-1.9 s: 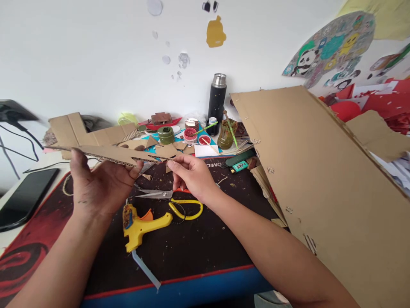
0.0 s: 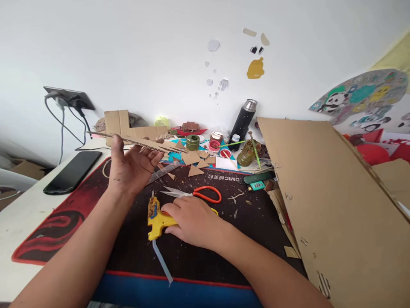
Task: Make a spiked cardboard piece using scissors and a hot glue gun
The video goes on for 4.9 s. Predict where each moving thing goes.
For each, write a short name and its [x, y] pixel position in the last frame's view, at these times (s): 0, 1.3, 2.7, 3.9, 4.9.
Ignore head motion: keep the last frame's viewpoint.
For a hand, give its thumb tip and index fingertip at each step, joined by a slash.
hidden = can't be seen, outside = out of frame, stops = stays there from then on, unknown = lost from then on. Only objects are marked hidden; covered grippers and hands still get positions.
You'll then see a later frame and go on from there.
spiked cardboard cutout: [138, 141] [127, 140] stops
yellow hot glue gun: [156, 222] [209, 160] stops
left hand: [111, 129]/[147, 127] [94, 123]/[129, 120] [102, 124]/[131, 120] [93, 123]/[129, 122] [92, 122]/[126, 120]
right hand: [162, 232]/[164, 213] [208, 161]/[196, 173] [206, 163]/[196, 177] [207, 162]/[200, 179] [206, 161]/[200, 179]

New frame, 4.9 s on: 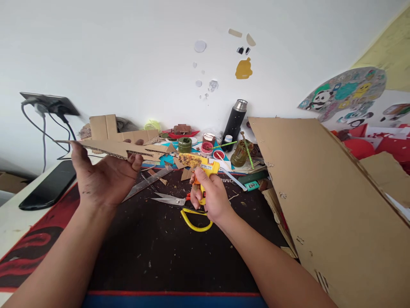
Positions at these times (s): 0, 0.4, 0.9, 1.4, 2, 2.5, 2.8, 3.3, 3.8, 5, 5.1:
spiked cardboard cutout: [114, 148] [113, 148] [115, 148] [115, 148] [115, 148] [115, 148] [115, 148] [115, 148] [115, 148] [96, 144] [102, 145]
yellow hot glue gun: [199, 165] [201, 164] [199, 166] [199, 165] [199, 166] [199, 166] [199, 166] [199, 166] [199, 166] [157, 219] [156, 222]
left hand: [69, 129]/[110, 125] [67, 129]/[109, 126] [73, 130]/[112, 128] [76, 132]/[110, 128] [78, 132]/[109, 131] [76, 129]/[107, 131] [75, 129]/[109, 128] [76, 128]/[108, 131] [80, 130]/[109, 131] [43, 125]/[93, 129] [52, 126]/[97, 131]
right hand: [196, 165]/[192, 183] [199, 164]/[192, 180] [197, 165]/[190, 183] [198, 165]/[190, 181] [197, 165]/[190, 182] [197, 165]/[190, 182] [196, 165]/[192, 183] [196, 165]/[193, 184] [196, 164]/[192, 183] [159, 229]/[165, 213] [156, 235]/[164, 215]

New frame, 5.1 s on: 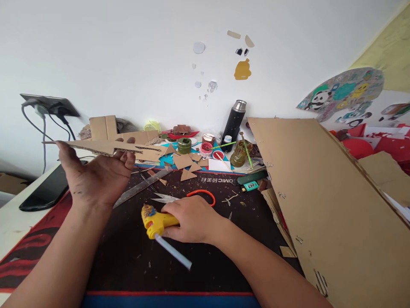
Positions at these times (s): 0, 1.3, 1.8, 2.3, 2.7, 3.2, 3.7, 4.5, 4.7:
spiked cardboard cutout: [101, 146] [130, 164] [128, 163] [126, 162] [121, 159] [115, 152] [133, 153] [147, 159] [148, 158]
yellow hot glue gun: [156, 222] [151, 240] stops
left hand: [52, 128]/[96, 132] [93, 156]/[129, 135] [90, 155]/[129, 137] [87, 156]/[122, 133] [86, 152]/[123, 131] [74, 139]/[115, 130] [102, 143]/[132, 135] [131, 149]/[153, 139] [132, 150]/[152, 137]
right hand: [156, 235]/[163, 215] [181, 176]/[188, 194] [178, 180]/[181, 194] [178, 181]/[180, 193] [179, 178]/[179, 190] [195, 164]/[198, 180] [181, 178]/[185, 179] [185, 178]/[189, 174] [187, 177]/[189, 175]

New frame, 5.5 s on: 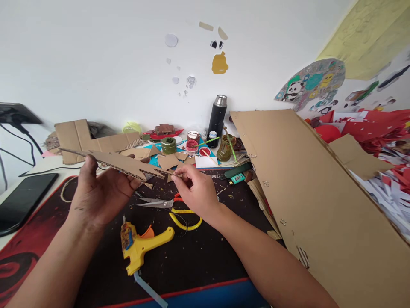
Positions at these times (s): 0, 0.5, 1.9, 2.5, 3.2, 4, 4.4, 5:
spiked cardboard cutout: [120, 163] [120, 163] [118, 163] [118, 162] [118, 163] [114, 160] [105, 159] [112, 161]
left hand: [96, 153]/[124, 140] [96, 155]/[124, 143] [92, 146]/[121, 139] [90, 151]/[122, 142] [93, 153]/[120, 141] [89, 155]/[118, 141] [76, 154]/[103, 142] [83, 151]/[112, 137]
right hand: [173, 176]/[173, 175] [173, 177]/[173, 176] [171, 177]/[171, 175] [174, 176]/[169, 174] [175, 173]/[171, 173] [176, 171]/[173, 172] [184, 161]/[185, 165] [172, 171]/[175, 177]

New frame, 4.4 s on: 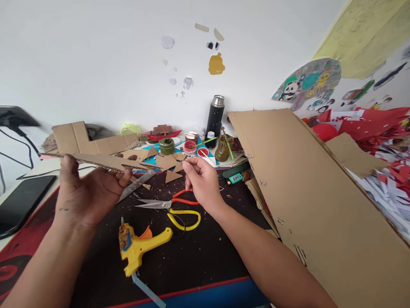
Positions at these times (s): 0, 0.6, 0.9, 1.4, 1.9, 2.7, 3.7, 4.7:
spiked cardboard cutout: [101, 161] [108, 162] [112, 163] [116, 164] [105, 159] [98, 161] [102, 162] [104, 165]
left hand: [72, 156]/[100, 144] [79, 154]/[109, 139] [84, 157]/[114, 141] [91, 155]/[117, 141] [74, 154]/[105, 140] [59, 150]/[93, 143] [68, 148]/[98, 142] [65, 151]/[95, 141]
right hand: [182, 162]/[183, 166] [169, 172]/[173, 178] [169, 174]/[172, 180] [171, 177]/[175, 182] [183, 169]/[186, 173] [162, 195]/[166, 196] [170, 177]/[185, 192] [166, 187]/[172, 194]

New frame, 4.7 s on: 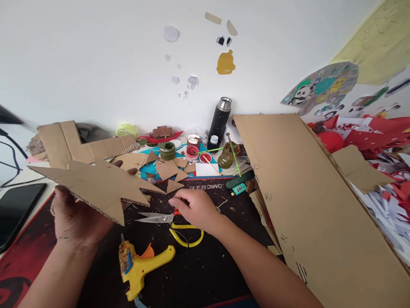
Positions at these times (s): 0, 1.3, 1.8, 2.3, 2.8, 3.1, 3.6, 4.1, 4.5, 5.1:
spiked cardboard cutout: [101, 187] [111, 192] [107, 192] [111, 191] [107, 188] stops
left hand: [53, 182]/[89, 155] [67, 194]/[88, 156] [63, 191]/[84, 157] [70, 192]/[95, 156] [68, 186]/[90, 153] [72, 186]/[96, 156] [80, 188]/[106, 157] [74, 186]/[102, 157] [76, 184]/[106, 160] [76, 184]/[117, 164]
right hand: [169, 201]/[174, 207] [169, 198]/[166, 215] [172, 192]/[166, 211] [167, 199]/[169, 214] [168, 195]/[164, 210] [166, 196]/[166, 208] [167, 200]/[165, 211] [167, 201]/[164, 210] [167, 202]/[164, 211] [166, 203]/[169, 214]

